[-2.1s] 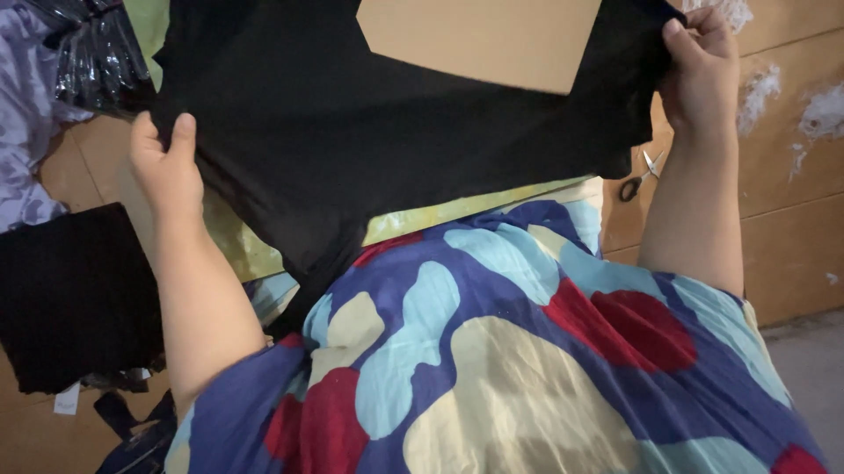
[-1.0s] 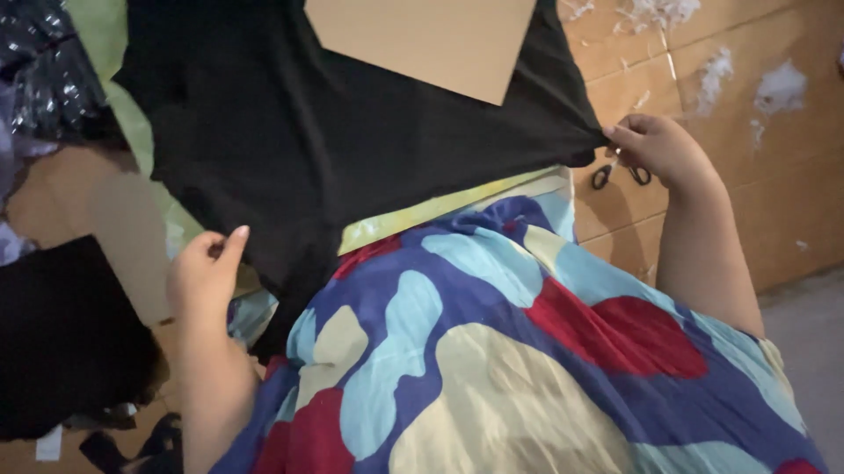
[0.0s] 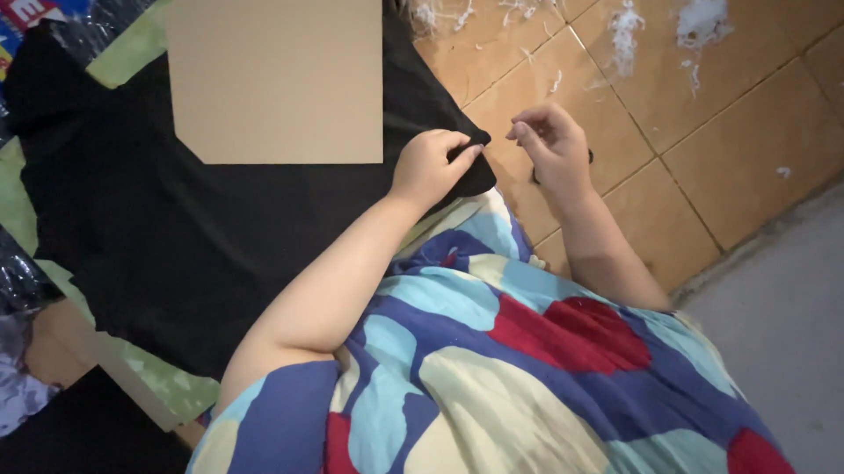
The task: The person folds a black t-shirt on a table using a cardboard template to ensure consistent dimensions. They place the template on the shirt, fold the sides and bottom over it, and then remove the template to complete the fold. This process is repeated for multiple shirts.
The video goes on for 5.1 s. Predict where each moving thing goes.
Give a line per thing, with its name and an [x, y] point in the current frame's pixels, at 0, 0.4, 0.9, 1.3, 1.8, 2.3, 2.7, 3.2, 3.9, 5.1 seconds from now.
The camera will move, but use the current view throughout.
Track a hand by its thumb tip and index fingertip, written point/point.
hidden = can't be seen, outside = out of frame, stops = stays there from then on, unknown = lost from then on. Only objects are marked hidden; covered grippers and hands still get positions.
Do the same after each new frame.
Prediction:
black long-sleeved shirt: [244, 178] [244, 179] [240, 185] [245, 182] [244, 184] [244, 184] [245, 184] [246, 184] [248, 185] [246, 204]
black-handled scissors: [537, 172] [537, 172] [537, 172] [559, 152] [571, 144] [506, 161] [504, 155] [503, 155] [529, 140] [517, 170]
left hand: [478, 148]/[474, 145] [473, 153]/[475, 149] [469, 136]/[469, 151] [467, 128]/[473, 130] [466, 123]/[472, 130] [463, 120]/[471, 127] [471, 129]/[476, 129] [476, 131]/[477, 129] [465, 121]/[460, 146] [237, 361]/[215, 371]
right hand: [511, 128]/[511, 122] [476, 140]/[478, 137] [542, 129]/[556, 93] [549, 165]/[567, 150] [565, 159]/[574, 151] [510, 192]/[516, 158] [506, 185]/[515, 152] [505, 179]/[512, 149] [521, 155]/[515, 127] [482, 152]/[499, 167]

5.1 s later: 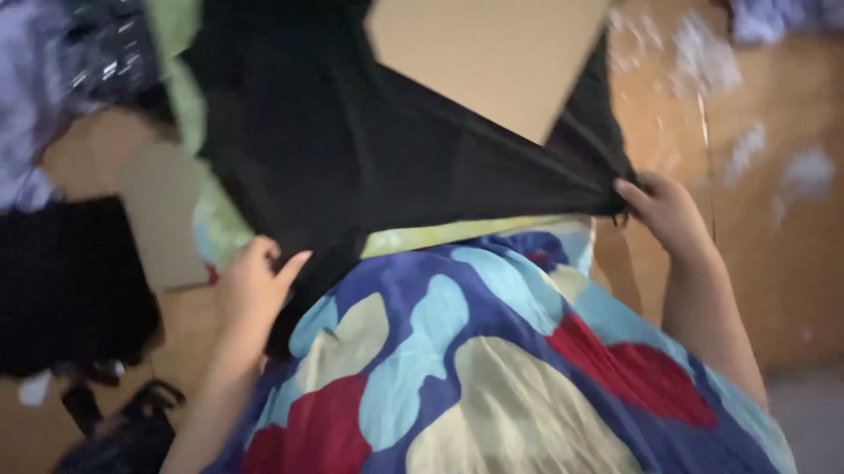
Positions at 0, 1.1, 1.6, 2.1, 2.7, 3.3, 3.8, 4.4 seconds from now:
black long-sleeved shirt: [396, 118] [362, 133] [365, 129] [351, 135] [377, 119] [371, 124] [378, 129] [390, 137]
tan cardboard template: [488, 46] [472, 28] [463, 25] outside [281, 129] [255, 134] [254, 127] [254, 127]
left hand: [303, 255]/[276, 254] [261, 224]/[262, 231] [276, 237]/[272, 248] [256, 243]/[254, 262] [278, 246]/[269, 240] [289, 287]/[279, 279] [279, 312]/[279, 301] [230, 220]/[242, 189]
right hand: [618, 183]/[624, 203] [519, 120]/[532, 91] [519, 123]/[520, 93] [554, 89]/[538, 57] [423, 161]/[389, 150] [400, 161]/[378, 145] [385, 216]/[364, 202] [651, 147]/[627, 130]

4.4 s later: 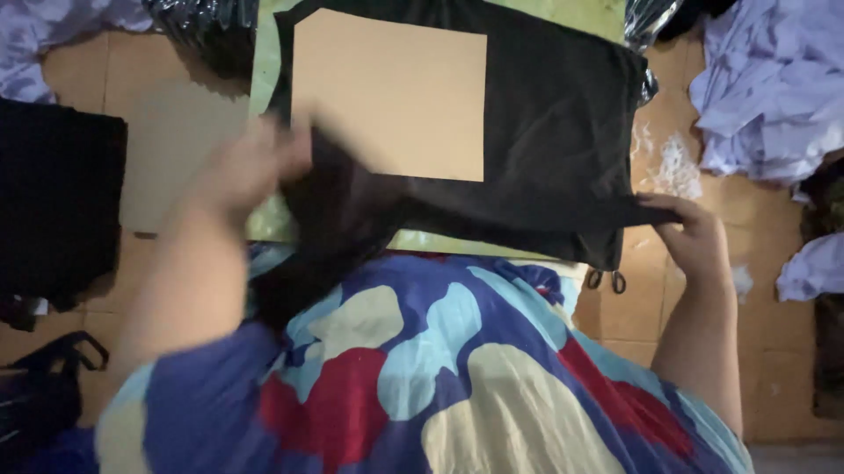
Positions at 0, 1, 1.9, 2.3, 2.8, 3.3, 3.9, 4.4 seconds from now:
left hand: [311, 167]/[317, 146] [313, 127]/[302, 110] [290, 87]/[289, 98] [314, 124]/[283, 103] [286, 127]/[287, 85] [281, 158]/[271, 130] [277, 154]/[276, 152] [287, 137]/[273, 129]
right hand: [654, 221]/[639, 203] [626, 166]/[626, 169] [625, 171]/[622, 176] [634, 172]/[632, 175] [656, 178]/[650, 182] [610, 173]/[625, 152] [474, 73]/[470, 67] [466, 83]/[458, 75]

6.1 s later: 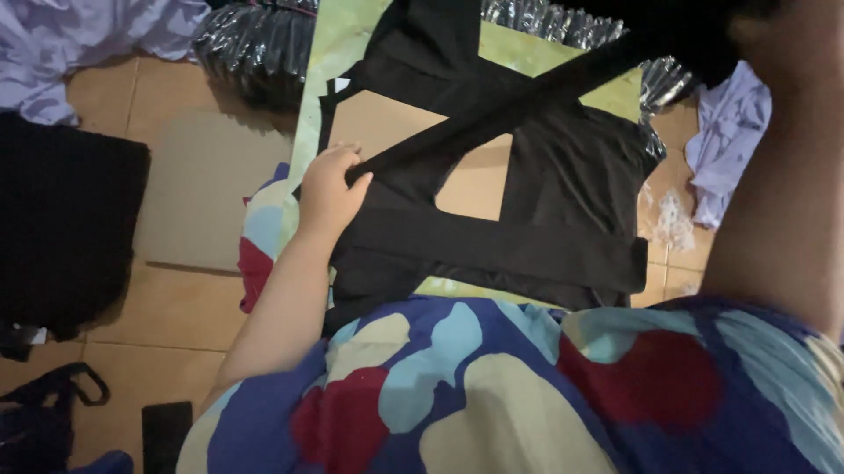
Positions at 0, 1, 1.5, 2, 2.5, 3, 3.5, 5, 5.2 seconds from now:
black long-sleeved shirt: [494, 198] [498, 186] [496, 176] [502, 187] [491, 179] [492, 175] [501, 173] [489, 183] [487, 186]
left hand: [369, 173]/[363, 166] [353, 191]/[369, 193] [375, 192]/[366, 195] [357, 92]/[354, 84] [393, 38]/[371, 39] [414, 28]/[368, 34] [388, 77]/[381, 66] [376, 155]/[366, 148] [377, 158]/[373, 138]

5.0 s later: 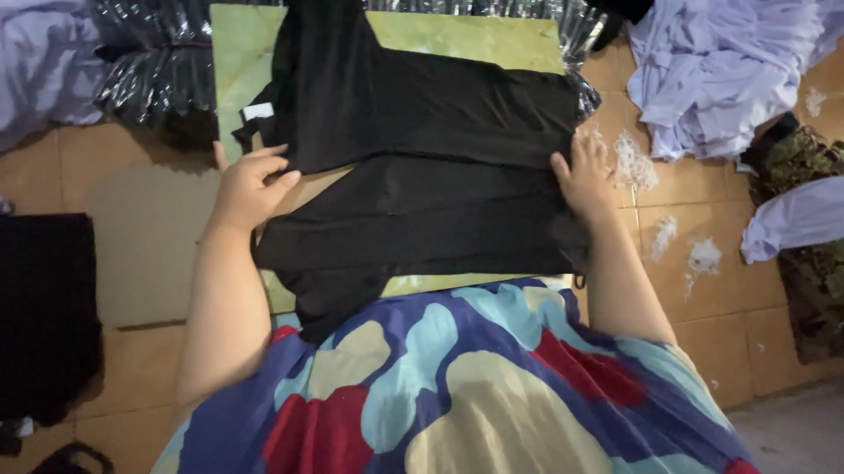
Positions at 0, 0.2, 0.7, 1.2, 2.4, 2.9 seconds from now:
black long-sleeved shirt: [429, 171] [421, 176] [414, 170] [407, 173] [450, 169] [455, 167]
left hand: [303, 172]/[293, 166] [303, 175]/[294, 155] [299, 177]/[296, 163] [300, 177]/[306, 167] [302, 161]/[306, 124] [446, 223]/[445, 150]
right hand: [552, 155]/[571, 133] [494, 107]/[500, 91] [363, 50]/[373, 48] [605, 120]/[630, 7] [619, 182]/[621, 168] [595, 172]/[599, 177]

